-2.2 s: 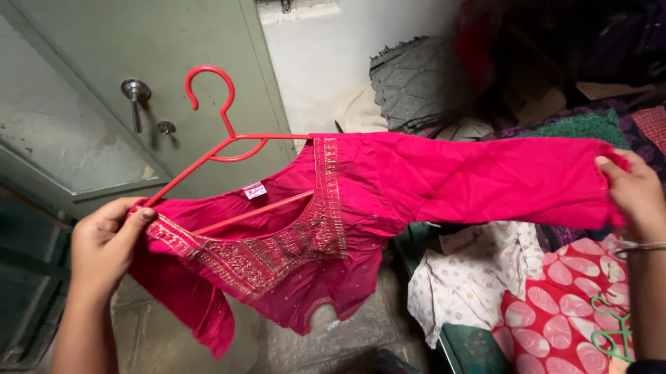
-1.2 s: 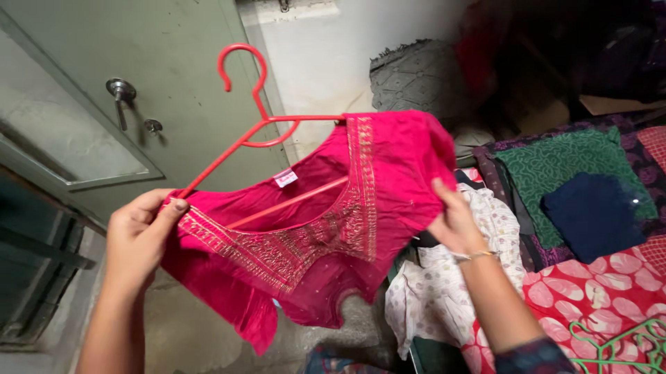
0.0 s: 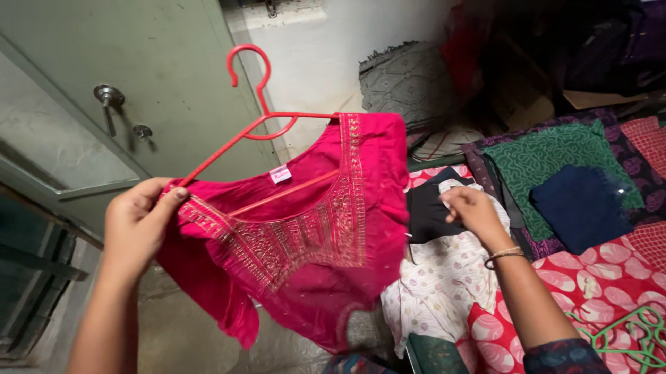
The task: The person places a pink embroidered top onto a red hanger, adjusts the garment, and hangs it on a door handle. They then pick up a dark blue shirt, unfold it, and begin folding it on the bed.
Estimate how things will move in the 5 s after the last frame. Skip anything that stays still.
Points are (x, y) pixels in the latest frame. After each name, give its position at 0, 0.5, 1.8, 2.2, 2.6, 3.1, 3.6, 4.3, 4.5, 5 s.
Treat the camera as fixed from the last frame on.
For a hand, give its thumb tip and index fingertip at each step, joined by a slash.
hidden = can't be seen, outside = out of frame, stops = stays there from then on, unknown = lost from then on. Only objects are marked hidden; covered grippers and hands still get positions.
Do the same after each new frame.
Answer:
pink embroidered top: (307, 239) (330, 255) (364, 238) (359, 237) (371, 223) (377, 264) (368, 273) (365, 256) stops
red plastic hanger: (267, 117) (376, 156) (425, 111) (430, 106) (458, 95) (420, 196) (419, 235) (425, 239) (431, 229) (425, 239)
left hand: (181, 190)/(189, 187) (264, 189)/(260, 182) (344, 256)/(346, 255) (341, 241)/(284, 218) (343, 237)/(351, 233) (349, 246)/(365, 237) (351, 262)/(369, 250) (364, 270)/(381, 257) stops
right hand: (444, 196)/(442, 200) (383, 163)/(381, 164) (435, 119)/(424, 126) (444, 115)/(430, 125) (468, 101)/(453, 108) (432, 228)/(419, 209) (409, 287)/(407, 245) (427, 265)/(420, 256) (434, 253)/(425, 251) (427, 268)/(422, 258)

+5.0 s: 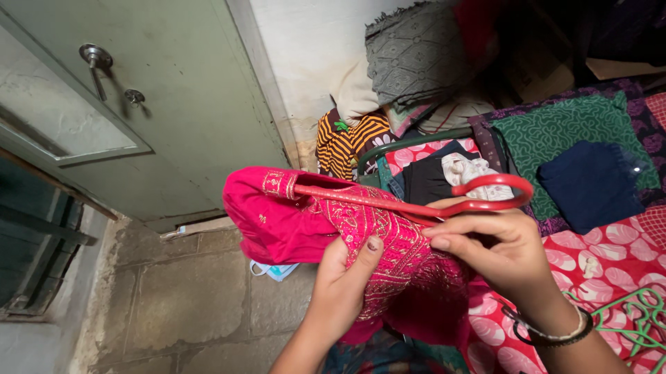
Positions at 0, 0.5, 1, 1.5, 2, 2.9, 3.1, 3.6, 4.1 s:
pink embroidered top: (380, 229) (382, 216) (366, 223) (366, 221) (370, 226) (387, 233) (384, 228) stops
red plastic hanger: (439, 213) (439, 188) (414, 203) (416, 201) (411, 206) (435, 193) (435, 190) (435, 191) (420, 193)
left hand: (374, 241)/(393, 230) (366, 230)/(398, 233) (379, 236)/(408, 237) (374, 233)/(407, 234) (384, 235)/(416, 239) (358, 235)/(393, 234) (356, 234)/(391, 232) (356, 237)/(387, 234) (363, 236)/(396, 233)
right hand: (440, 243)/(436, 233) (437, 239)/(436, 214) (411, 239)/(415, 230) (417, 248)/(412, 220) (416, 230)/(415, 221) (440, 227)/(437, 221) (439, 231)/(435, 219) (442, 225)/(442, 222) (429, 236)/(423, 227)

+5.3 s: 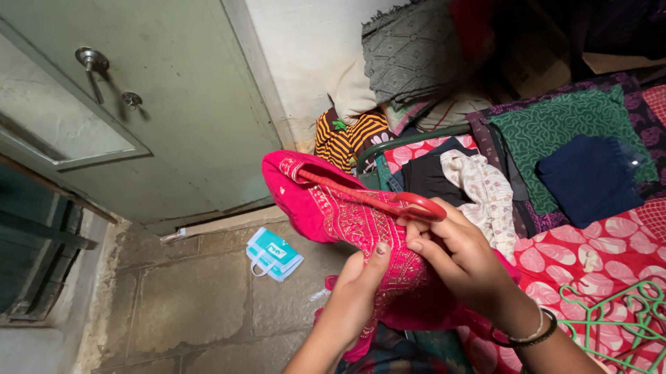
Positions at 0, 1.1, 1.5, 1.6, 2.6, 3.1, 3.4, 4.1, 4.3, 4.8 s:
pink embroidered top: (373, 231) (372, 229) (380, 230) (380, 226) (403, 234) (404, 241) (397, 232) (385, 249) (384, 244) (379, 232)
red plastic hanger: (404, 210) (411, 205) (438, 186) (428, 189) (483, 132) (457, 135) (442, 106) (457, 142) (462, 131) (429, 125)
left hand: (378, 246)/(400, 248) (353, 240)/(384, 237) (354, 246)/(383, 241) (355, 244)/(384, 239) (347, 240)/(335, 244) (315, 158)/(295, 141) (307, 164)/(290, 168) (325, 188)/(309, 189) (325, 184)/(311, 182) (305, 179)/(294, 180)
right hand: (416, 243)/(404, 221) (417, 244)/(414, 237) (446, 220)/(441, 216) (433, 239)/(429, 223) (501, 147)/(494, 121) (478, 145)/(460, 123) (493, 128)/(525, 113) (425, 200)/(407, 198) (420, 194)/(417, 190) (473, 168)/(474, 142)

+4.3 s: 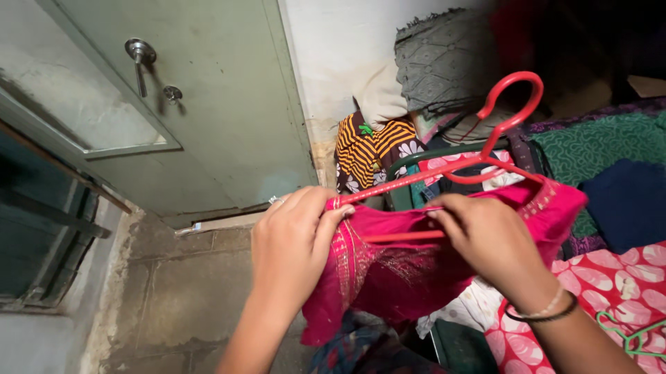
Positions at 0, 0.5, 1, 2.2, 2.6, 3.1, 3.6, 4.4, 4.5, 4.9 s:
pink embroidered top: (401, 268) (398, 257) (391, 225) (353, 191) (366, 207) (376, 207) (387, 215) (395, 230) (396, 224) (415, 206)
red plastic hanger: (483, 159) (451, 152) (442, 135) (372, 37) (440, 93) (431, 105) (441, 95) (437, 114) (447, 106) (495, 85)
left hand: (346, 208)/(332, 204) (325, 201)/(314, 201) (365, 169)/(349, 151) (263, 99)/(264, 91) (320, 111)/(309, 102) (351, 112)/(345, 103) (335, 124)/(338, 111) (346, 134)/(346, 128) (337, 140)/(332, 119) (246, 149)/(255, 135)
right hand: (437, 218)/(433, 214) (494, 197)/(496, 170) (488, 150)/(489, 136) (584, 84)/(584, 73) (441, 93)/(431, 82) (434, 99)/(428, 98) (450, 92)/(441, 94) (449, 108)/(437, 111) (458, 102)/(447, 106) (510, 78)/(499, 78)

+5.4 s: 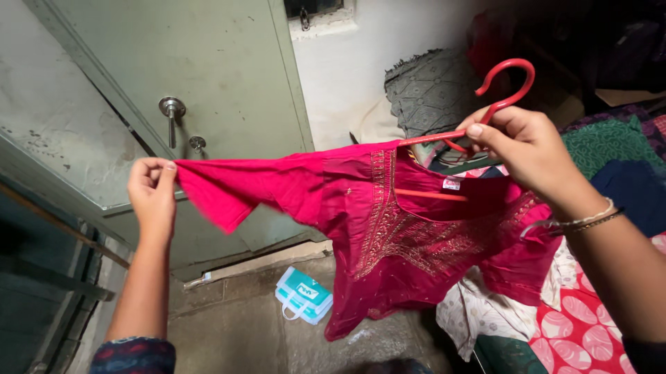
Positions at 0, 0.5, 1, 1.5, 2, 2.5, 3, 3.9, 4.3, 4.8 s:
pink embroidered top: (411, 239) (407, 240) (412, 255) (413, 256) (383, 235) (382, 231) (371, 220) (334, 244) (356, 250) (384, 245)
red plastic hanger: (462, 133) (470, 141) (451, 152) (446, 153) (414, 131) (406, 127) (342, 95) (346, 153) (355, 165) (382, 163)
left hand: (170, 166)/(168, 167) (201, 137)/(198, 137) (361, 171)/(354, 170) (379, 175)/(363, 172) (345, 162)/(330, 164) (336, 166)/(325, 166) (269, 149)/(268, 146) (283, 186)/(275, 180) (284, 216)/(280, 199) (257, 228)/(252, 225)
right hand: (472, 128)/(461, 132) (480, 137)/(468, 143) (462, 145)/(450, 151) (453, 149)/(442, 154) (492, 168)/(501, 172) (452, 161)/(459, 164) (496, 195)/(498, 181) (504, 158)/(501, 142) (453, 178)/(448, 173) (486, 172)/(477, 164)

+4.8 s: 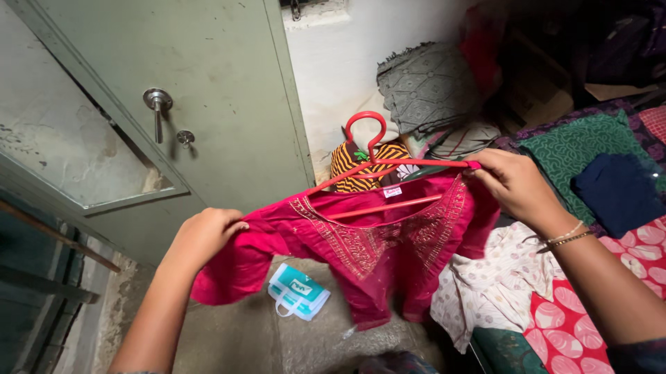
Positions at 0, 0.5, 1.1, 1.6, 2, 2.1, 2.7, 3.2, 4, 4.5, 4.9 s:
pink embroidered top: (375, 244) (374, 255) (372, 270) (364, 266) (346, 275) (347, 275) (347, 260) (342, 259) (345, 270) (333, 227) (302, 224)
red plastic hanger: (373, 162) (367, 179) (358, 209) (357, 207) (351, 206) (347, 205) (333, 193) (332, 192) (339, 197) (305, 111) (286, 103)
left hand: (245, 227)/(239, 223) (338, 162)/(338, 152) (357, 176)/(344, 184) (356, 174)/(342, 184) (356, 171)/(341, 180) (353, 170)/(338, 182) (336, 156)/(321, 168) (337, 153)/(319, 167) (343, 161)/(335, 171) (307, 51)/(303, 65) (288, 46)/(286, 68)
right hand: (474, 172)/(467, 164) (465, 188)/(458, 175) (448, 207)/(444, 197) (438, 206)/(437, 201) (412, 199)/(410, 195) (415, 195)/(413, 179) (459, 217)/(464, 216) (435, 197)/(430, 186) (416, 194)/(408, 186) (473, 177)/(462, 176) (482, 213)/(474, 210)

